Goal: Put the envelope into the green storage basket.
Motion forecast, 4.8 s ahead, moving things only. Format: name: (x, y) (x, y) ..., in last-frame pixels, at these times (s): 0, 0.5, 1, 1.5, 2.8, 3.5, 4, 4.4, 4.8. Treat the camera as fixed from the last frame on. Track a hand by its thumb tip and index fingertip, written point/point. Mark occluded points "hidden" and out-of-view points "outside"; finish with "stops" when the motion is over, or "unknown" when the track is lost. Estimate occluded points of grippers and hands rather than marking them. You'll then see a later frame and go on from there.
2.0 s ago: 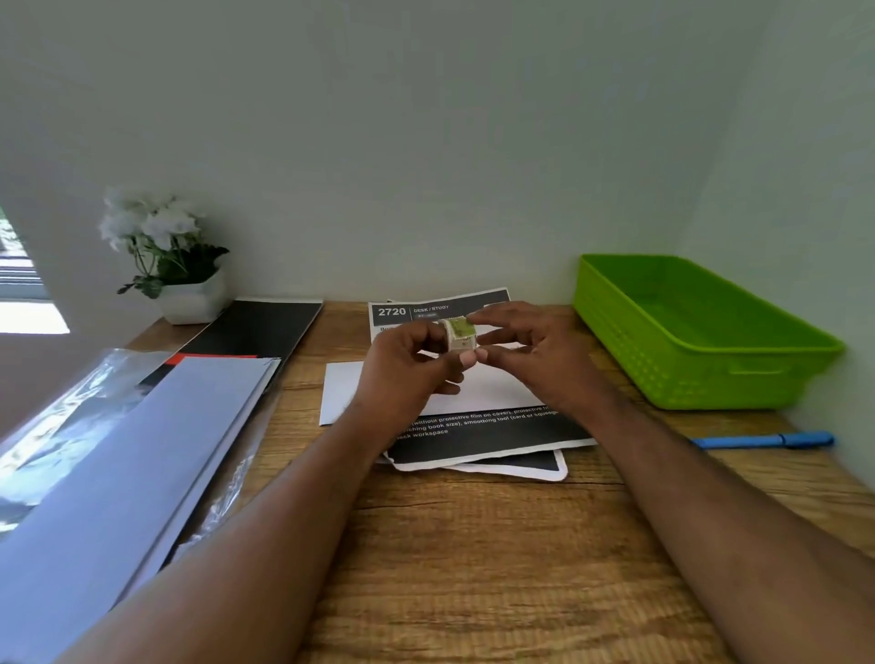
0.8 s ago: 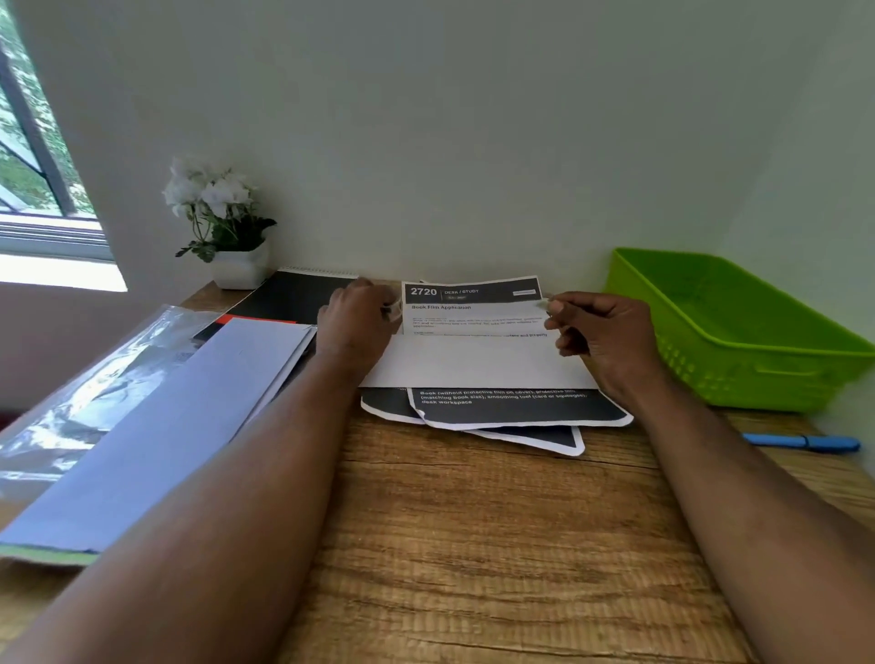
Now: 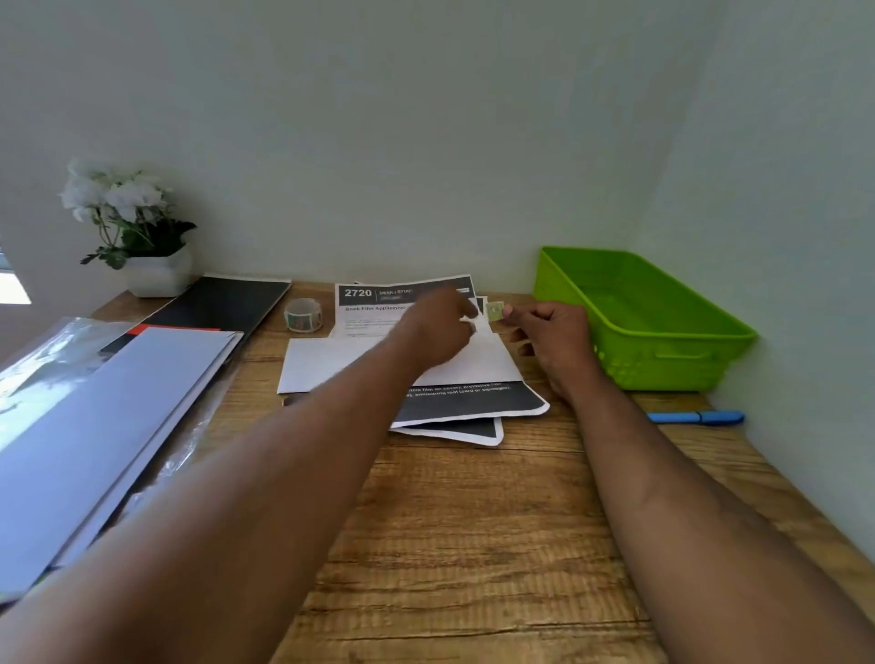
small green sticker: (495, 311) (489, 336) (489, 342) (489, 347) stops
left hand: (471, 323)/(472, 310) (473, 343)/(481, 318) (474, 342)/(485, 331) (473, 342)/(484, 329) (473, 342)/(485, 329) (473, 342)/(485, 331) (472, 344)/(476, 329) (474, 343)/(463, 314) (475, 355)/(452, 331)
right hand: (504, 307)/(502, 315) (496, 328)/(499, 339) (500, 347)/(494, 341) (501, 352)/(496, 345) (499, 341)/(512, 353) (489, 351)/(499, 358) (505, 338)/(484, 338) (490, 333)/(499, 325) (500, 327)/(496, 321)

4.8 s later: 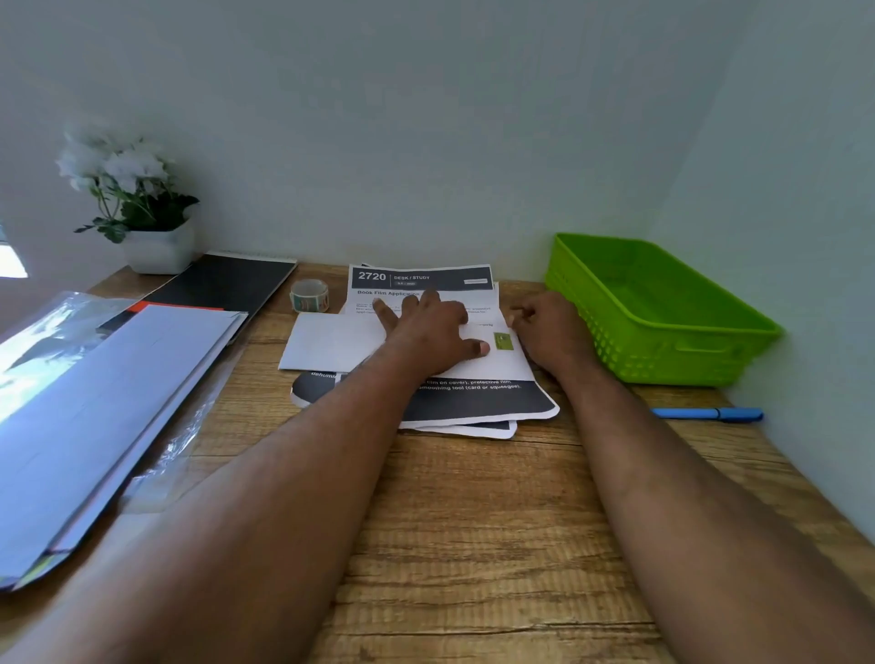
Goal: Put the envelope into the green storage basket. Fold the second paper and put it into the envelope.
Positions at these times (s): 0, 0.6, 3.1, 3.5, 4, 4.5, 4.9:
small green sticker: (503, 341) (513, 300) (604, 231) (615, 236) (610, 237) stops
white envelope: (376, 340) (362, 317) (636, 257) (643, 259) (638, 284) stops
printed sheet numbered 2720: (462, 312) (462, 312) (462, 312) (462, 312) (462, 312) (422, 324) (428, 353)
left hand: (487, 343)/(463, 318) (474, 274)/(473, 261) (582, 267)/(579, 264) (591, 242)/(580, 237) (482, 293)/(472, 291) (401, 350)/(407, 343) (393, 329)/(390, 332)
right hand: (512, 315)/(507, 309) (511, 290)/(507, 286) (609, 324)/(595, 271) (607, 321)/(612, 268) (572, 254)/(574, 224) (418, 339)/(413, 341) (466, 332)/(472, 331)

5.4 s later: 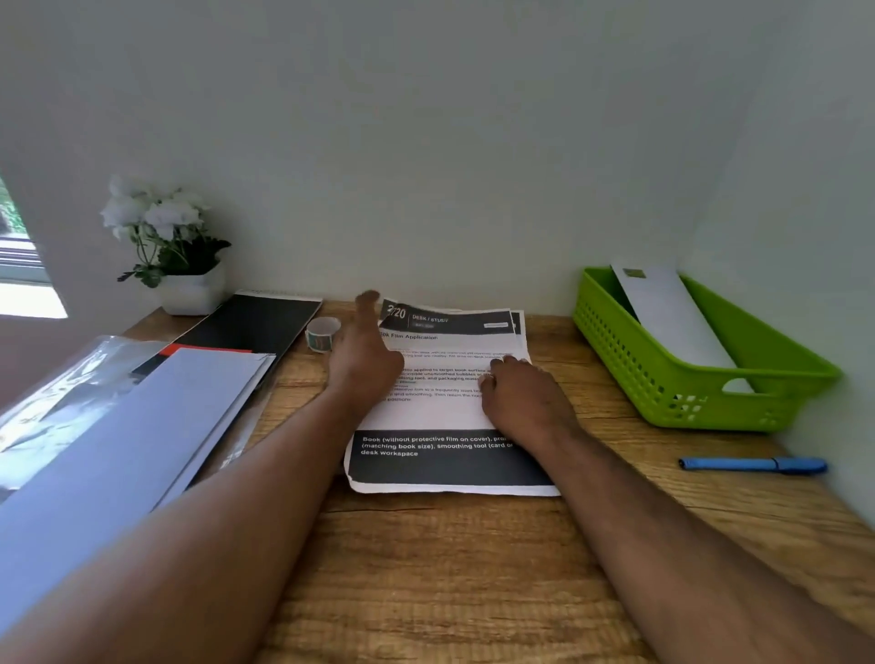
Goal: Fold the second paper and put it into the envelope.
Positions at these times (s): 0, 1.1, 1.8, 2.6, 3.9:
printed sheet numbered 2720: (444, 390) (452, 430) (467, 420) (468, 436) (465, 412)
left hand: (388, 356)/(375, 297) (452, 369)/(446, 344) (407, 365)/(407, 337) (460, 390)/(448, 324) (449, 379)/(448, 359)
right hand: (485, 371)/(490, 372) (459, 371)/(448, 355) (512, 368)/(505, 350) (485, 404)/(492, 339) (460, 382)/(447, 360)

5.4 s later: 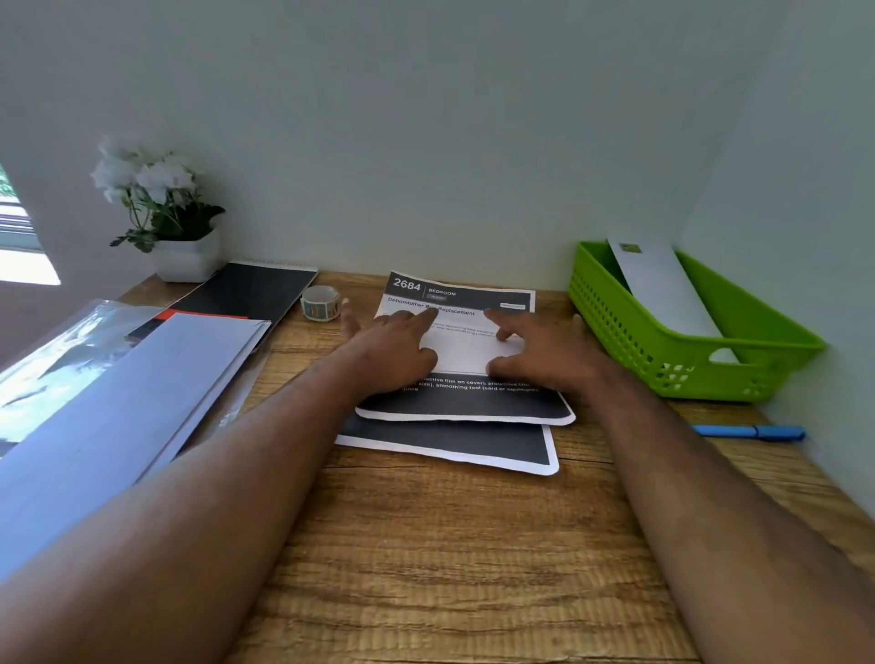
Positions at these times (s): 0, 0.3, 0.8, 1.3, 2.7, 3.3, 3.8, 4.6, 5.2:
printed sheet numbered 2720: (462, 367) (467, 371) (470, 346) (460, 342) (445, 348) (454, 349) (448, 346) (483, 339) (423, 335)
white envelope with yellow flap strip: (120, 411) (120, 411) (120, 411) (120, 411) (120, 411) (92, 439) (117, 420) (172, 362) (390, 314)
left hand: (427, 344)/(431, 299) (433, 353)/(452, 294) (432, 328)/(463, 316) (448, 346)/(443, 340) (360, 353)/(365, 333) (289, 348)/(242, 313) (339, 348)/(268, 308) (402, 279)/(379, 183) (387, 281)/(383, 298)
right hand: (487, 361)/(488, 303) (485, 373)/(485, 307) (503, 338)/(496, 330) (470, 343)/(468, 334) (422, 366)/(412, 338) (413, 368)/(411, 331) (405, 364)/(404, 326) (390, 335)/(391, 317) (434, 301)/(426, 288)

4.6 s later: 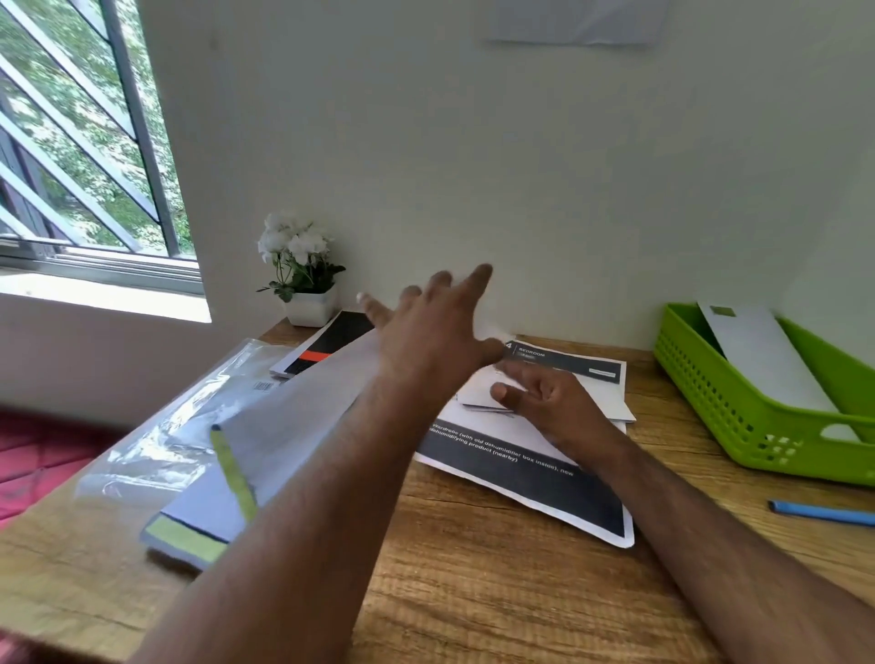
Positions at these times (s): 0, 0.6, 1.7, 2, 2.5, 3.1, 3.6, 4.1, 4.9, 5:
white envelope with yellow flap strip: (335, 397) (497, 369) (452, 333) (447, 329) (433, 341) (416, 342) (430, 338) (435, 333) (447, 326) (451, 326)
left hand: (503, 337)/(487, 257) (489, 338)/(482, 352) (448, 294)/(501, 317) (484, 313)/(518, 335) (416, 293)/(451, 315) (380, 293)/(403, 311) (420, 311)/(434, 322) (429, 283)/(452, 303) (431, 285)/(470, 294) (440, 285)/(468, 297)
right hand: (488, 385)/(486, 369) (529, 357)/(521, 345) (523, 375)/(519, 348) (510, 381)/(515, 339) (506, 373)/(524, 339) (493, 390)/(499, 369) (501, 381)/(497, 367) (493, 407)/(476, 375) (459, 446)/(468, 354) (460, 445)/(471, 354)

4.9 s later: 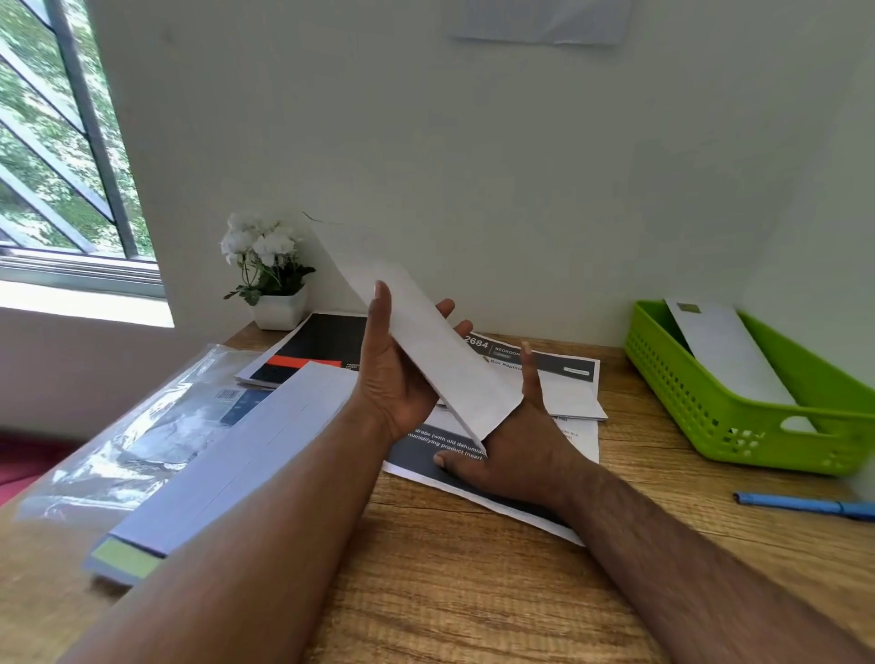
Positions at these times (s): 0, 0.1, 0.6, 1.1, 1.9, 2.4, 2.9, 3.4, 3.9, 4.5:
printed sheet numbered 2720: (561, 397) (561, 397) (561, 397) (518, 392) (547, 371) (535, 391) (526, 402) (508, 383) hidden hidden
white envelope with yellow flap strip: (417, 329) (421, 329) (424, 337) (374, 337) (354, 333) (350, 335) (390, 333) (387, 333) (440, 339) (451, 344)
left hand: (400, 287)/(443, 295) (409, 287)/(440, 297) (415, 293)/(441, 313) (349, 289)/(375, 304) (311, 292)/(348, 304) (309, 289)/(332, 312) (371, 294)/(390, 311) (365, 294)/(404, 308) (464, 330)/(477, 334) (458, 342)/(372, 293)
right hand: (432, 450)/(441, 357) (433, 450)/(443, 356) (440, 450)/(447, 351) (525, 420)/(542, 368) (569, 363)/(553, 359) (559, 381)/(547, 376) (535, 391)/(527, 385) (548, 405)/(527, 339) (505, 383)/(523, 319) (554, 401)/(535, 372)

